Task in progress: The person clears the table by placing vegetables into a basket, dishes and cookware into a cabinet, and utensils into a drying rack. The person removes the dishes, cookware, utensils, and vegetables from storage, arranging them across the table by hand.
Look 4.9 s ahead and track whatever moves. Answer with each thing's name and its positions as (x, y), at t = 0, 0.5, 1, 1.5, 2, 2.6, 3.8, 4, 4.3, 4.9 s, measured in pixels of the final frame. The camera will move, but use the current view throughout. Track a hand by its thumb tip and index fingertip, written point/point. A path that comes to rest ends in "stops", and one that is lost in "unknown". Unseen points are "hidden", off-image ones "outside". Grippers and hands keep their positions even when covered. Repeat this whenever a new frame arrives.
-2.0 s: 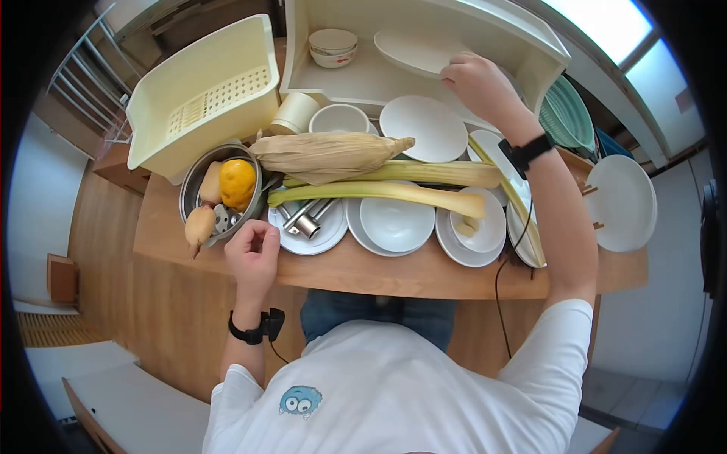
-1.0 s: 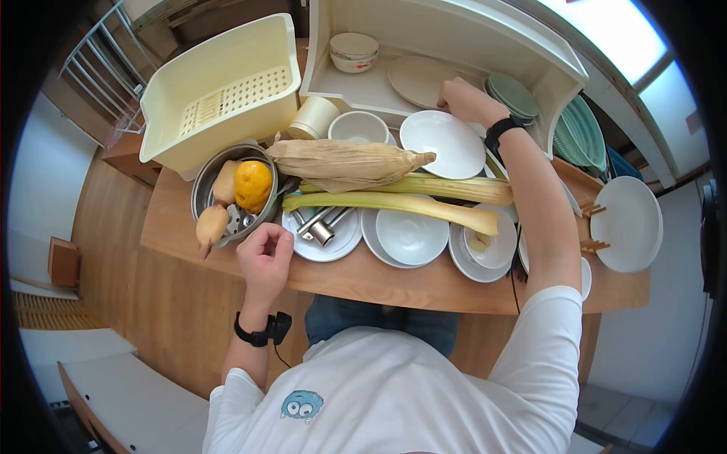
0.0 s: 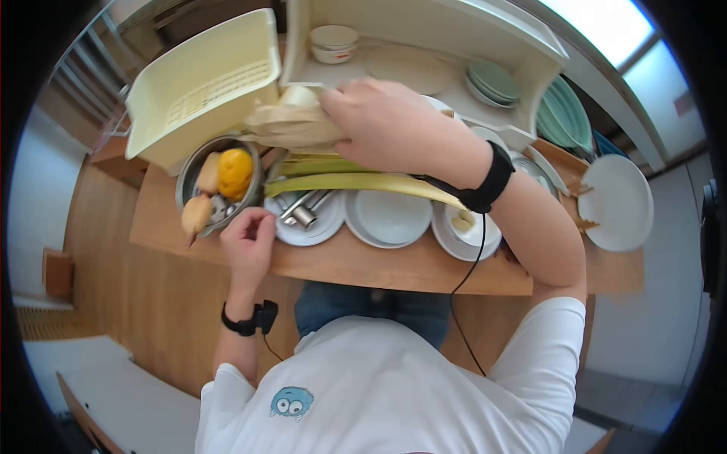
corn in dry husk: (324, 125) (492, 86) (562, 86) (555, 93) stops
single celery stalk: (509, 198) (509, 198) (509, 198) (509, 198) (509, 198) (534, 182) (558, 93) (558, 99) hidden hidden
bunch of celery stalks: (363, 178) (363, 178) (363, 178) (363, 178) (363, 178) (363, 178) (363, 178) (363, 178) (363, 178) (375, 166)
right hand: (354, 140)/(352, 117) (602, 37)/(614, 33) (553, 94)/(564, 91) (555, 104)/(561, 101) (534, 166)/(536, 163) (533, 189)/(537, 183) (547, 97)/(549, 95) (552, 103)/(548, 100) (568, 94)/(569, 95) (386, 175)/(382, 164)

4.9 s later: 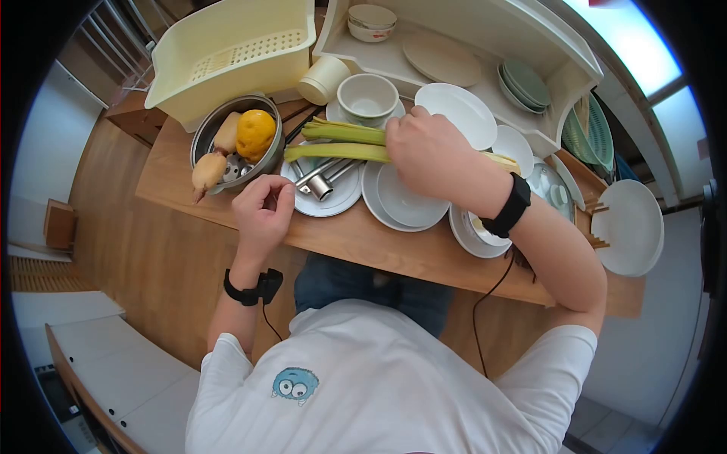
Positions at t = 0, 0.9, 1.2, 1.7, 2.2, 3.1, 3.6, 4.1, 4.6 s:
bunch of celery stalks: (400, 148) (412, 124) (477, 70) (638, 107) (603, 96) (593, 114) stops
garlic cloves: (483, 219) (483, 219) (483, 219) (483, 219) (483, 219) (483, 219) (479, 214) (601, 114) hidden
right hand: (412, 156)/(410, 144) (427, 140)/(431, 121) (495, 93)/(502, 68) (651, 79)/(656, 77) (596, 98)/(608, 101) (524, 202)/(522, 191) (489, 227)/(487, 220) (597, 114)/(600, 114) (602, 98)/(603, 98)

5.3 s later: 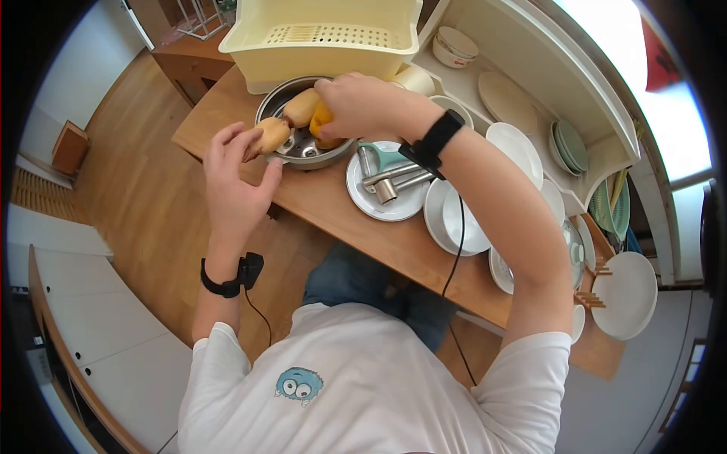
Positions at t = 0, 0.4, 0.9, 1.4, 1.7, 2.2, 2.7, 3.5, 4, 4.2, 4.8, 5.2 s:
yellow bell pepper: (325, 121) (354, 52) (644, 183) (605, 195) (605, 197) (605, 197) (605, 197) hidden hidden hidden hidden hidden
lotus root: (284, 121) (284, 124) (272, 117) (282, 124) (334, 124) (504, 159) (650, 194) (612, 191) stops
left hand: (263, 158)/(256, 134) (274, 145)/(262, 123) (259, 138)/(248, 114) (259, 153)/(246, 122) (307, 158)/(294, 119) (487, 196)/(497, 132) (380, 182)/(388, 181) (402, 193)/(406, 189) (398, 195)/(404, 177) (396, 197)/(400, 174) stops
right hand: (329, 135)/(330, 100) (374, 88)/(388, 31) (638, 183)/(651, 186) (605, 195)/(605, 199) (657, 170)/(655, 169) (530, 179)/(529, 165) (646, 185)/(645, 188) (606, 201)/(604, 200) (591, 171)/(587, 174) (556, 168)/(555, 172) (536, 164)/(539, 171) (535, 163)/(537, 170)

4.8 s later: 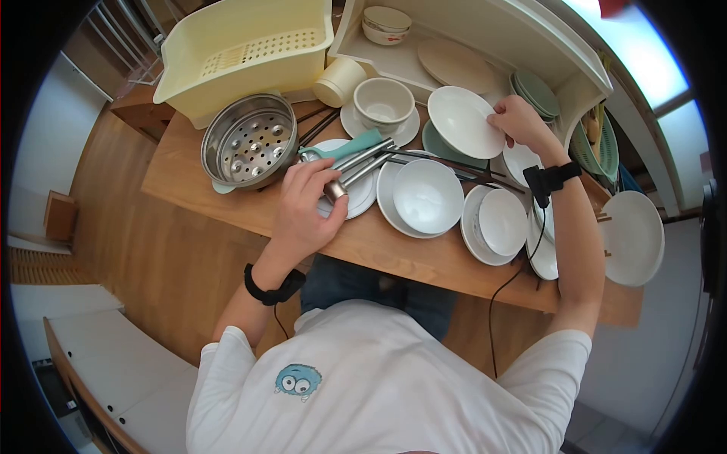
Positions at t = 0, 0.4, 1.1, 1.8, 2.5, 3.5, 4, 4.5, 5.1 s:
white plate: (466, 121) (465, 122) (480, 50) (457, 67) stops
steel steamer pot: (250, 142) (250, 142) (250, 142) (250, 142) (250, 142) (220, 148) (441, 80) (540, 75) (541, 85)
left hand: (341, 198)/(338, 176) (343, 199)/(338, 176) (341, 195)/(338, 174) (340, 193)/(339, 173) (268, 195)/(266, 181) (197, 209)/(188, 204) (403, 117)/(410, 96) (387, 132)/(407, 110) (317, 156)/(331, 139)
right hand: (494, 121)/(500, 127) (493, 120)/(497, 126) (510, 61)/(509, 66) (487, 75)/(488, 80) (489, 65)/(486, 72) (446, 97)/(449, 110) (497, 100)/(492, 115) (562, 97)/(555, 98) (563, 100)/(557, 104)

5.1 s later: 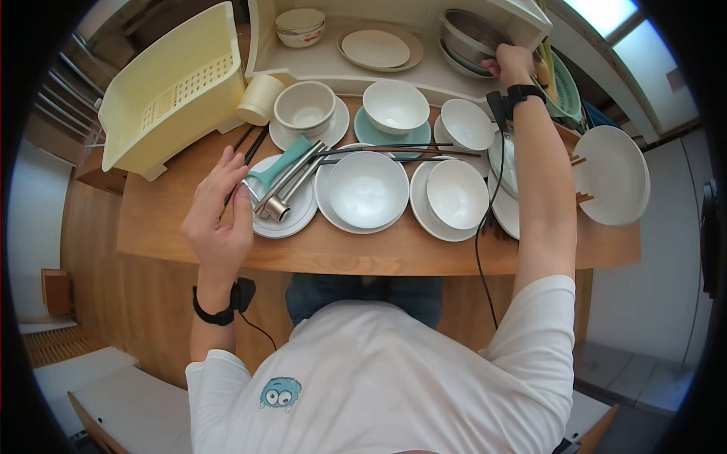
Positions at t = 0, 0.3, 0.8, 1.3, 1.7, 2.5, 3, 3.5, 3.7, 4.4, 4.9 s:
glass pot lid: (503, 162) (503, 162) (503, 162) (518, 165) (520, 171) (472, 34) (472, 31) (472, 30) (480, 33) stops
left hand: (238, 185)/(244, 166) (240, 186)/(247, 169) (231, 198)/(232, 183) (232, 198)/(233, 185) (238, 196)/(240, 184) (229, 204)/(234, 193) stops
right hand: (500, 49)/(496, 54) (503, 44)/(503, 51) (526, 144)/(542, 148) (530, 156)/(534, 159) (534, 158)/(535, 160) (477, 21)/(485, 26) (482, 20)/(485, 20) (490, 27)/(489, 24) (530, 49)/(535, 50) (521, 183)/(524, 179) (539, 182)/(540, 180)

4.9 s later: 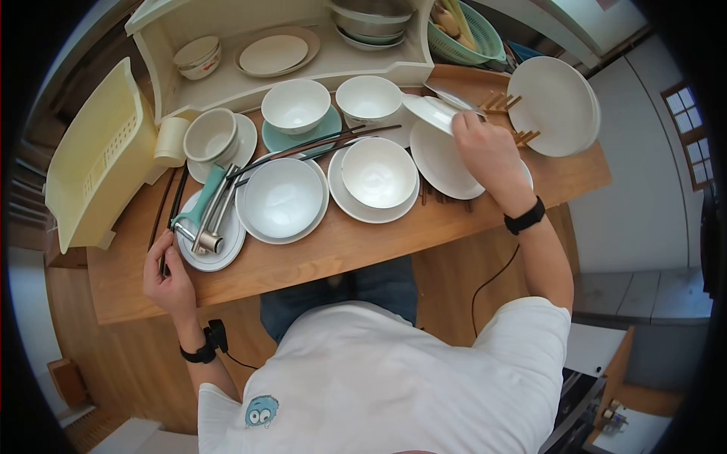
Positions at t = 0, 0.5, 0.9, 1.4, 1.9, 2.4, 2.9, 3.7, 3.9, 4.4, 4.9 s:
white plate: (438, 116) (451, 129) (490, 83) (545, 92) (535, 108) (539, 111) stops
white plate: (446, 160) (446, 160) (446, 160) (446, 160) (446, 160) (446, 160) (446, 160) (456, 153) (461, 151) (531, 87) (538, 76)
right hand: (467, 134)/(467, 131) (490, 146)/(491, 137) (538, 112)/(536, 95) (562, 92)/(567, 94) (551, 109)/(555, 111) (556, 109)/(565, 110) (544, 118)/(549, 114) (476, 194)/(481, 196) (507, 180)/(507, 180) (561, 62)/(562, 80) (563, 65)/(558, 61)

